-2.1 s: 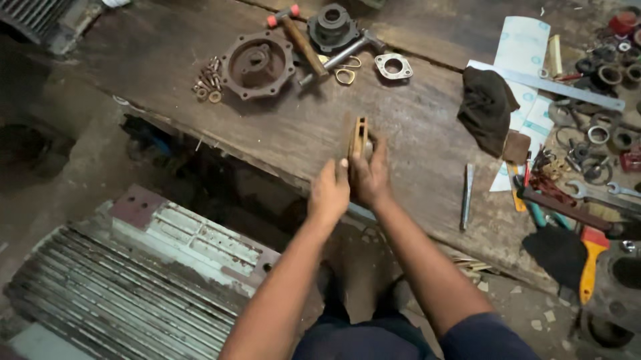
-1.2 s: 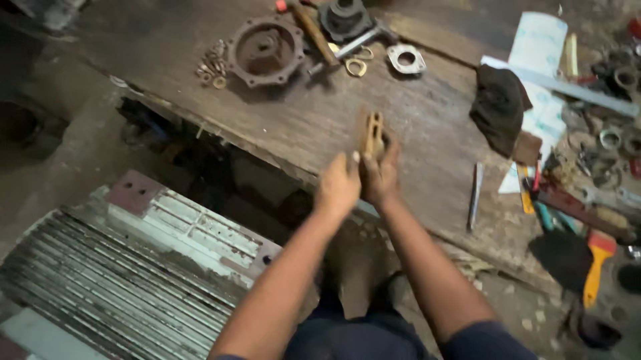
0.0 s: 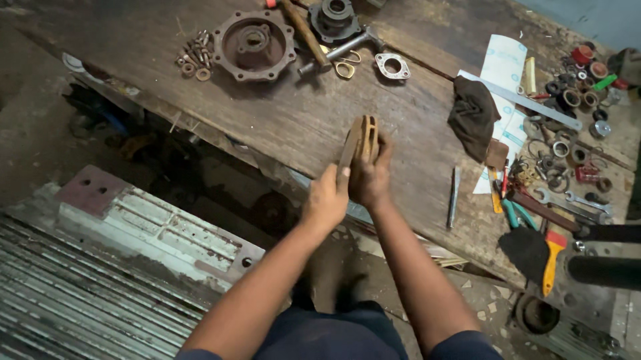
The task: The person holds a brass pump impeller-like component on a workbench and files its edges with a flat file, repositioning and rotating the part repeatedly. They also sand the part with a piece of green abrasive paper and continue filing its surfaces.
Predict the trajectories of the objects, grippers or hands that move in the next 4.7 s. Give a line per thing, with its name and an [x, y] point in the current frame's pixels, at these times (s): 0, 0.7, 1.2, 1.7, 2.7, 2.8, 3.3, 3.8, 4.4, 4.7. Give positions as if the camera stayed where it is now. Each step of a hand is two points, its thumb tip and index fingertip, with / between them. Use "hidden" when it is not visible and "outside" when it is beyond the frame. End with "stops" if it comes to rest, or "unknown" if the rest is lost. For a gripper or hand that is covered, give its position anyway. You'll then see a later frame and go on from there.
brass pump impeller: [368, 142] [361, 143] [366, 144] [367, 152] [367, 154] [372, 146] [369, 157] [369, 162] [373, 154] [374, 154]
flat metal file: [349, 152] [343, 154] [348, 150] [348, 165] [349, 178] [356, 150] [271, 267] [325, 199] [356, 161] [354, 160]
left hand: [347, 173]/[339, 177] [343, 176]/[337, 181] [347, 171]/[339, 175] [351, 173]/[344, 175] [355, 183]/[347, 181] [354, 174]/[345, 177] [272, 282]/[270, 279] [323, 219]/[315, 225] [352, 174]/[342, 184] [352, 171]/[343, 173]
right hand: [363, 156]/[380, 129] [355, 152]/[374, 127] [360, 155]/[375, 130] [362, 163]/[379, 135] [365, 162]/[381, 137] [368, 159]/[379, 138] [369, 171]/[381, 140] [369, 168]/[388, 149] [374, 151]/[387, 137] [370, 151]/[388, 134]

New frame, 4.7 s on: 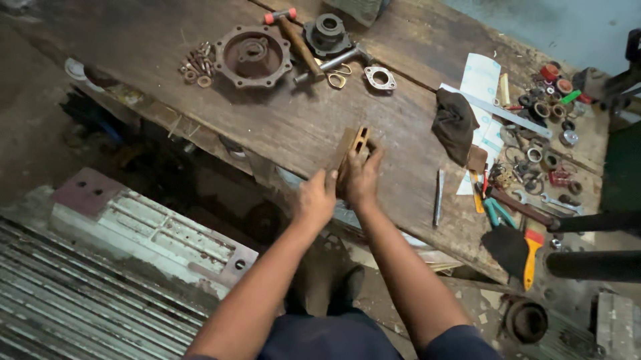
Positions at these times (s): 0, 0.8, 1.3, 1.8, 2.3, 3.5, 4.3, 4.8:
flat metal file: [340, 157] [340, 151] [343, 159] [345, 147] [339, 170] [320, 163] [344, 156] [342, 163]
left hand: [337, 167]/[330, 170] [334, 171]/[325, 181] [338, 171]/[330, 177] [338, 167]/[330, 175] [339, 177]/[331, 180] [313, 180]/[307, 189] [336, 173]/[323, 180] [338, 172]/[329, 172]
right hand: [354, 148]/[371, 134] [349, 155]/[366, 139] [356, 159]/[372, 143] [358, 157]/[372, 142] [351, 159]/[370, 143] [355, 163]/[371, 147] [351, 167]/[373, 154] [351, 167]/[374, 153]

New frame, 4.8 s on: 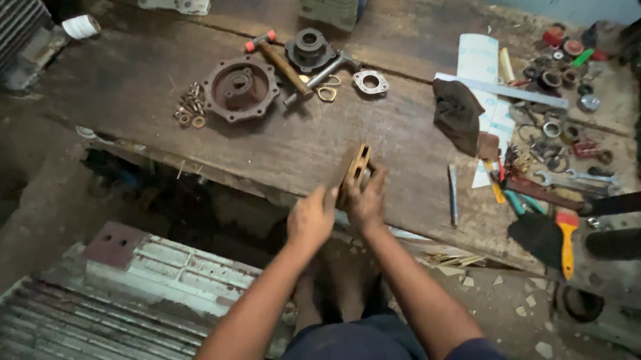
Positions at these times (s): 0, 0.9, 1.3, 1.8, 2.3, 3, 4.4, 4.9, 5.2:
brass pump impeller: [358, 170] [359, 169] [353, 181] [353, 168] [349, 177] [356, 177] [349, 174] [339, 178] [351, 170]
flat metal file: [340, 175] [331, 187] [337, 184] [341, 160] [333, 177] [337, 184] [265, 250] [295, 172] [349, 156]
left hand: [336, 185]/[329, 186] [321, 206]/[317, 210] [333, 196]/[324, 204] [330, 182]/[322, 185] [329, 186]/[322, 194] [332, 192]/[325, 198] [268, 266]/[267, 275] [301, 196]/[295, 183] [347, 182]/[350, 164]
right hand: [349, 179]/[372, 158] [354, 178]/[371, 158] [337, 195]/[367, 167] [340, 184]/[367, 164] [333, 189]/[363, 161] [341, 192]/[367, 165] [352, 188]/[362, 157] [366, 179]/[354, 157] [374, 170]/[354, 153]

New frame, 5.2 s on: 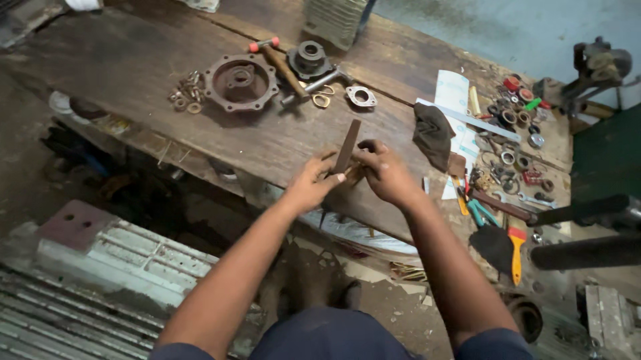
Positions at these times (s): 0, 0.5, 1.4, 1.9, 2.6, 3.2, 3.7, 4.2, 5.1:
brass pump impeller: [346, 168] [351, 173] [340, 179] [300, 178] [318, 182] [370, 169] [358, 168] stops
flat metal file: [345, 155] [340, 166] [393, 235] [406, 227] [397, 196] stops
green-backed brown abrasive paper: [457, 165] [457, 165] [457, 165] [457, 165] [457, 165] [457, 165] [457, 165] [459, 163] [395, 226]
left hand: [341, 178]/[345, 162] [345, 179]/[343, 173] [351, 173]/[340, 151] [280, 158]/[272, 160] [297, 181]/[289, 186] [375, 159]/[355, 153] [363, 148]/[353, 139] [365, 154]/[355, 147] [369, 153]/[356, 146]
right hand: [366, 170]/[350, 152] [345, 214]/[357, 196] [389, 262]/[406, 239] [414, 254]/[422, 231] [448, 246]/[455, 232] [481, 265]/[491, 245] [483, 257]/[493, 239] [447, 185]/[457, 161] [401, 215]/[401, 205]

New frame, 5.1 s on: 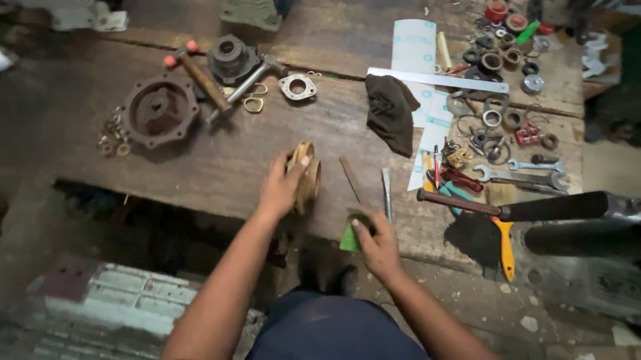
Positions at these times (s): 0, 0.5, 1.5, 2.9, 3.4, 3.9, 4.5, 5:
brass pump impeller: [304, 177] [299, 206] [276, 184] [277, 186] [278, 185] [278, 181] stops
green-backed brown abrasive paper: [353, 234] [358, 237] [332, 204] [308, 191] [342, 202] [310, 185] [314, 167] [309, 174]
left hand: [305, 161]/[295, 151] [302, 240]/[292, 182] [286, 203]/[262, 154] [278, 192]/[274, 154] [276, 188]/[275, 151] [278, 187]/[273, 150] [281, 183]/[276, 150] [276, 186]/[273, 152]
right hand: [354, 224]/[353, 212] [355, 232]/[368, 212] [318, 200]/[332, 181] [300, 188]/[310, 163] [333, 194]/[353, 178] [297, 206]/[295, 179] [298, 218]/[293, 172] [288, 235]/[292, 178]

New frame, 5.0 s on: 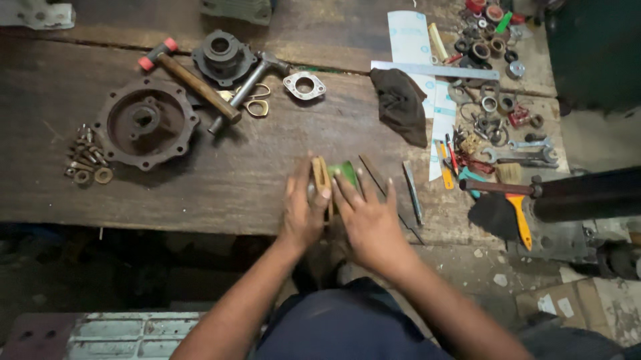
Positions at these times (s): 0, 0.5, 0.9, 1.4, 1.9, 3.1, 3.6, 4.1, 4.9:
brass pump impeller: [322, 185] [322, 186] [322, 186] [317, 186] [322, 190] [320, 193] [320, 195] [322, 198] [323, 199]
green-backed brown abrasive paper: [343, 174] [344, 184] [339, 167] [340, 177] [343, 188] [341, 200] [347, 194] [349, 189] [351, 190]
left hand: [326, 192]/[307, 155] [326, 189]/[308, 155] [324, 186]/[308, 155] [321, 188]/[305, 158] [325, 192]/[307, 158] [329, 203]/[301, 168] [331, 207]/[303, 173] [331, 211]/[305, 174] [332, 212]/[308, 174]
right hand: [337, 241]/[335, 181] [342, 236]/[338, 187] [340, 227]/[337, 184] [336, 238]/[335, 187] [347, 240]/[337, 187] [342, 227]/[337, 195] [342, 232]/[335, 189] [342, 236]/[336, 187] [345, 230]/[337, 184]

